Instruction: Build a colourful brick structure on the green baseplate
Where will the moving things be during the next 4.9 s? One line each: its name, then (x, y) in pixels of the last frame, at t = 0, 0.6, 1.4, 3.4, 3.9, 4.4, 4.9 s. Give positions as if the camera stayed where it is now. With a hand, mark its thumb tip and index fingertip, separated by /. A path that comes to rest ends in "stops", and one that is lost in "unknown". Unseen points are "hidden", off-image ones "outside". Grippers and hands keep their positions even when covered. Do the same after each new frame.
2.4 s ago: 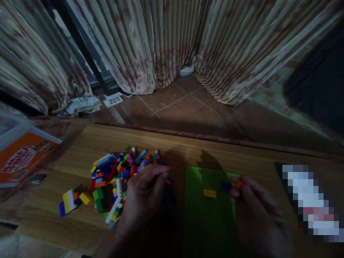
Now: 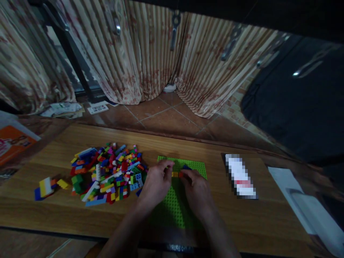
left hand: (170, 167)/(175, 165) (170, 174)/(178, 170) (174, 185)/(179, 178) (196, 190)/(191, 176) unknown

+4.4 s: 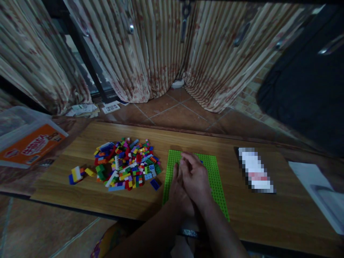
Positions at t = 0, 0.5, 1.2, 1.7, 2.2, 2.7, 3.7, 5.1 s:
dark blue brick: (201, 162) (198, 161) (197, 168) (199, 168) (200, 169) (199, 169) (200, 167) (197, 169)
left hand: (204, 188)/(199, 168) (187, 174)/(183, 154) (190, 178)/(187, 159) (197, 183)/(197, 168) (197, 181)/(196, 168) (197, 181)/(196, 165) (201, 184)/(199, 170) (144, 142)/(146, 137)
right hand: (184, 161)/(179, 154) (202, 164)/(200, 156) (200, 170)/(195, 166) (201, 169)/(194, 167) (199, 169)/(195, 166) (210, 163)/(206, 162) (204, 168)/(199, 167) (156, 189)/(151, 181)

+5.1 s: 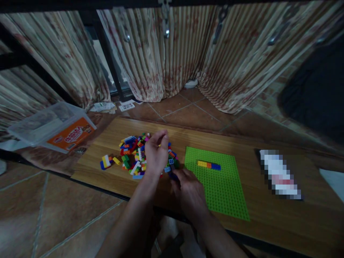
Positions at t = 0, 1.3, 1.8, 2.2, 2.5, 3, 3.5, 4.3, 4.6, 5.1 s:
dark blue brick: (174, 177) (198, 165) (198, 168) (198, 168) (197, 168) (198, 168) (199, 168) (198, 167) (198, 166) hidden
left hand: (168, 135)/(168, 132) (200, 170)/(204, 164) (196, 173)/(203, 165) (194, 173)/(200, 159) (193, 173)/(201, 159) (194, 173)/(201, 157) (195, 173)/(203, 159) (193, 171)/(200, 156) (193, 171)/(198, 163) (197, 173)/(202, 171)
right hand: (175, 181)/(170, 173) (224, 158)/(221, 157) (220, 159)/(217, 159) (206, 168)/(203, 170) (203, 169)/(200, 172) stops

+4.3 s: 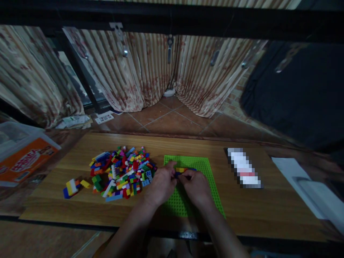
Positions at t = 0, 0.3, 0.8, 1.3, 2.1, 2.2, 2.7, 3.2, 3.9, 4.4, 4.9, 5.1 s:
dark green brick: hidden hidden hidden hidden hidden hidden hidden hidden (154, 177) (154, 176) (166, 175) (171, 174)
left hand: (173, 180)/(178, 164) (173, 181)/(177, 171) (176, 181)/(181, 179) (174, 184)/(180, 178) (174, 182)/(182, 179) (174, 182)/(180, 177) (173, 180)/(176, 184) (173, 181)/(176, 181) (193, 185)/(194, 190) (184, 188)/(190, 189) (159, 168)/(171, 172) (158, 163)/(167, 168)
right hand: (180, 175)/(178, 180) (180, 175)/(179, 179) (182, 174)/(179, 180) (181, 172)/(179, 179) (183, 173)/(180, 180) (184, 174)/(181, 181) (183, 178)/(180, 184) (184, 179)/(180, 184) (181, 172)/(178, 175) (165, 178)/(161, 173) (157, 177)/(154, 176) (172, 178)/(168, 171)

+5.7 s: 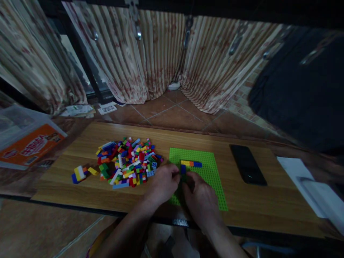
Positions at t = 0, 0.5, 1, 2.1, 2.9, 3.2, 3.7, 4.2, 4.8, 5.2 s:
light blue brick: (154, 166) (154, 166) (154, 166) (154, 166) (154, 166) (154, 166) (154, 166) (154, 166) (155, 170) (192, 162)
left hand: (177, 176)/(181, 177) (178, 176)/(183, 174) (179, 176)/(183, 174) (178, 178)/(182, 176) (177, 183)/(182, 183) (176, 183)/(182, 182) (180, 176)/(184, 176) (143, 142)/(142, 142) (148, 147)/(149, 147) (164, 154)/(165, 154)
right hand: (187, 183)/(186, 175) (187, 180)/(185, 175) (189, 177)/(185, 178) (188, 177)/(185, 181) (190, 182)/(186, 187) (190, 182)/(185, 186) (189, 176)/(187, 181) (160, 175)/(159, 171) (162, 174)/(157, 168) (196, 162)/(195, 159)

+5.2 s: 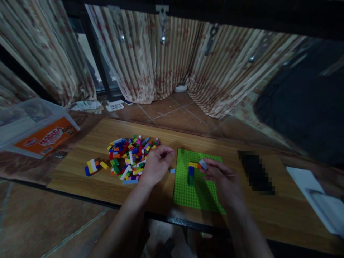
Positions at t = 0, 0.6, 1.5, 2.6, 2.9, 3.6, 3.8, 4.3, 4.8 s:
light blue brick: (203, 164) (203, 181) (200, 183) (197, 183) (197, 182) (200, 183) stops
left hand: (174, 154)/(175, 154) (188, 163)/(191, 164) (191, 168)/(193, 168) (193, 182)/(191, 174) (194, 179)/(191, 173) (197, 180)/(198, 181) (198, 185)/(199, 182) (197, 186)/(199, 185) (197, 185)/(198, 187)
right hand: (207, 164)/(204, 161) (205, 183)/(200, 178) (201, 185)/(196, 184) (200, 185)/(195, 186) (204, 181)/(200, 177) (207, 184)/(203, 187) (206, 185)/(202, 189) stops

